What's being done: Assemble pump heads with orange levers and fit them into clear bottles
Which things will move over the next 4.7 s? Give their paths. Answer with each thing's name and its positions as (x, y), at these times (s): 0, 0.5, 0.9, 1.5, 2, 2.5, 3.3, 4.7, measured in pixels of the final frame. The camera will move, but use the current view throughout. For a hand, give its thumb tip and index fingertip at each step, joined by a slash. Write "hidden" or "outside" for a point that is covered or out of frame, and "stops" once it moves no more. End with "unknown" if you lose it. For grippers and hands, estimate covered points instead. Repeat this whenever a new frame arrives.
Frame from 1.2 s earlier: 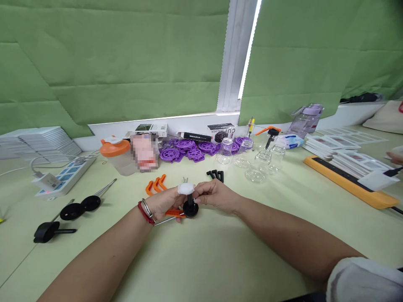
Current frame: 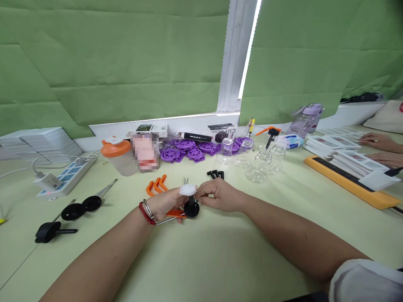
black pump head with orange lever: (191, 208) (192, 208) (192, 209) (191, 208) (192, 205) (194, 176) (181, 169) (181, 168)
left hand: (195, 190)/(203, 197) (196, 190)/(204, 197) (196, 190)/(204, 196) (194, 189)/(203, 195) (193, 184)/(201, 192) (211, 214)/(196, 170) (203, 211)/(193, 189) (123, 189)/(122, 188)
right hand: (202, 200)/(194, 205) (201, 201)/(194, 206) (200, 201)/(194, 205) (198, 200)/(194, 204) (197, 194)/(198, 199) (198, 194)/(203, 199) (193, 173)/(195, 173) (177, 186)/(178, 190)

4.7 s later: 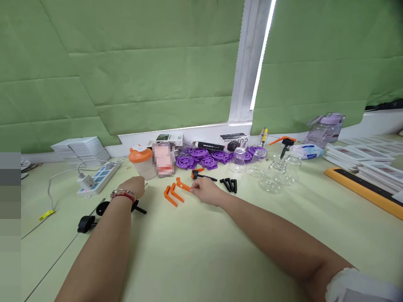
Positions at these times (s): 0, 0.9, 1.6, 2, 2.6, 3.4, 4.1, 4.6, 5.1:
black pump head with metal tube: hidden (198, 202) (200, 197) (200, 196) (205, 196) (215, 199) (193, 184) (189, 186) (194, 188)
orange lever: (183, 185) (220, 185) (220, 188) (219, 188) (219, 189) (221, 196) (200, 178) (196, 180) (198, 181)
left hand: (145, 190)/(144, 189) (207, 196)/(210, 199) (210, 197)/(205, 203) (209, 196)/(206, 198) (212, 200)/(207, 188) (213, 209)/(215, 187) (188, 175)/(193, 175) (186, 178)/(189, 177) (190, 178)/(195, 179)
right hand: (192, 191)/(193, 195) (227, 197)/(221, 191) (229, 199)/(218, 192) (227, 200)/(216, 188) (228, 201)/(218, 193) (228, 206)/(217, 198) (221, 201)/(212, 198) (204, 202)/(204, 202) (212, 192)/(204, 191)

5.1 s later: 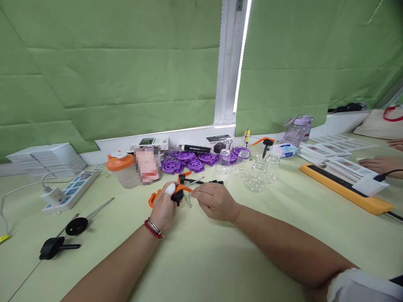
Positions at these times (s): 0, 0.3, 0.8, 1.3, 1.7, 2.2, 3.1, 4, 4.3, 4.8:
black pump head with metal tube: (178, 195) (193, 206) (195, 208) (195, 211) (198, 213) (192, 208) (199, 217) (183, 197) (181, 195) (181, 194)
orange lever: (183, 188) (201, 200) (203, 202) (203, 205) (207, 208) (208, 212) hidden (187, 180) stops
small metal piston rod: (191, 194) (195, 192) (196, 193) (194, 196) (197, 198) (197, 210) (197, 232) (190, 206) (190, 203) hidden
black plastic nozzle: (221, 182) (221, 182) (221, 182) (221, 182) (221, 182) (221, 182) (221, 182) (225, 180) (211, 184) (201, 197)
left hand: (175, 184)/(181, 185) (191, 190)/(197, 195) (194, 192)/(200, 198) (195, 192)/(199, 202) (197, 194)/(204, 202) (204, 214)/(203, 201) (209, 219)/(207, 202) (190, 189)/(188, 189) (191, 191)/(187, 187) (194, 201)/(188, 187)
right hand: (198, 197)/(190, 196) (197, 183)/(198, 182) (196, 185)/(199, 183) (195, 192)/(196, 191) (196, 192)/(199, 191) (196, 205)/(190, 205) (206, 217)/(192, 221) (228, 183)/(229, 182) (216, 188)/(213, 187) (205, 198)/(199, 199)

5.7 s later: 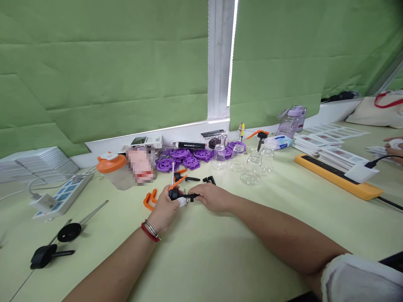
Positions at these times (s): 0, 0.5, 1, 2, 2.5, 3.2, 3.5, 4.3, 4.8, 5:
black pump head with metal tube: (173, 193) (173, 193) (173, 193) (173, 194) (174, 194) (175, 195) (175, 194) (172, 184) (178, 185) (179, 187)
black plastic nozzle: (193, 196) (191, 196) (190, 197) (190, 198) (189, 200) (189, 200) (186, 201) (192, 198) (195, 207) (195, 208)
left hand: (187, 199)/(181, 189) (186, 200)/(180, 187) (186, 200)/(180, 187) (187, 201)/(181, 188) (187, 201)/(181, 185) (183, 206)/(182, 185) (182, 205)/(180, 185) (189, 200)/(172, 173) (199, 215)/(176, 174) (201, 215)/(178, 176)
right hand: (197, 198)/(190, 201) (196, 198)/(186, 194) (196, 199)/(184, 194) (197, 201)/(183, 196) (197, 201)/(182, 194) (195, 202)/(181, 194) (198, 206)/(180, 196) (188, 196)/(182, 193) (187, 201)/(183, 199) (187, 202)/(182, 198)

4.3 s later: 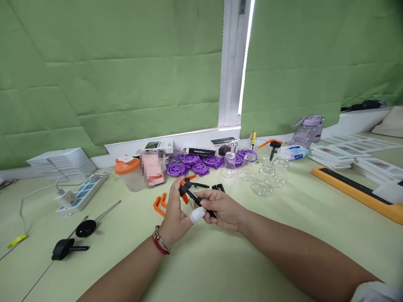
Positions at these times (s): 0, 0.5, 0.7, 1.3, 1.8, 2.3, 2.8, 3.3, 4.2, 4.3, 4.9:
black pump head with metal tube: (184, 189) (190, 191) (191, 192) (192, 195) (193, 198) (194, 209) (199, 221) stops
orange lever: (183, 184) (187, 185) hidden hidden hidden (181, 223) (184, 230) stops
black plastic nozzle: (203, 205) (206, 214) (205, 215) (206, 218) (204, 215) hidden hidden hidden hidden hidden hidden
tiny metal screw: hidden hidden hidden hidden hidden hidden hidden (212, 197) (200, 207) stops
left hand: (200, 206)/(185, 178) (209, 222)/(187, 179) (211, 223)/(189, 181) (212, 223)/(195, 185) (209, 218)/(196, 190) (198, 210)/(196, 198) (199, 207)/(202, 208) (200, 204)/(204, 208) (200, 203)/(206, 205) (200, 203)/(206, 206) (200, 204)/(205, 210)
right hand: (200, 202)/(194, 199) (198, 207)/(194, 204) (198, 208)/(193, 204) (197, 207)/(194, 207) (198, 206)/(191, 209) (212, 195)/(206, 194) (215, 201)/(212, 201) (216, 201)/(215, 202) (203, 207)/(201, 206) stops

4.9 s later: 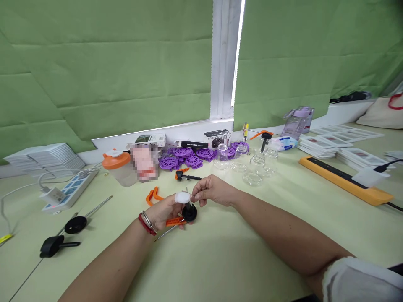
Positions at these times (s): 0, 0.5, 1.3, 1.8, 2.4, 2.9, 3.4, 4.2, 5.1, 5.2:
right hand: (194, 199)/(193, 197) (191, 209)/(189, 204) (191, 212)/(190, 205) stops

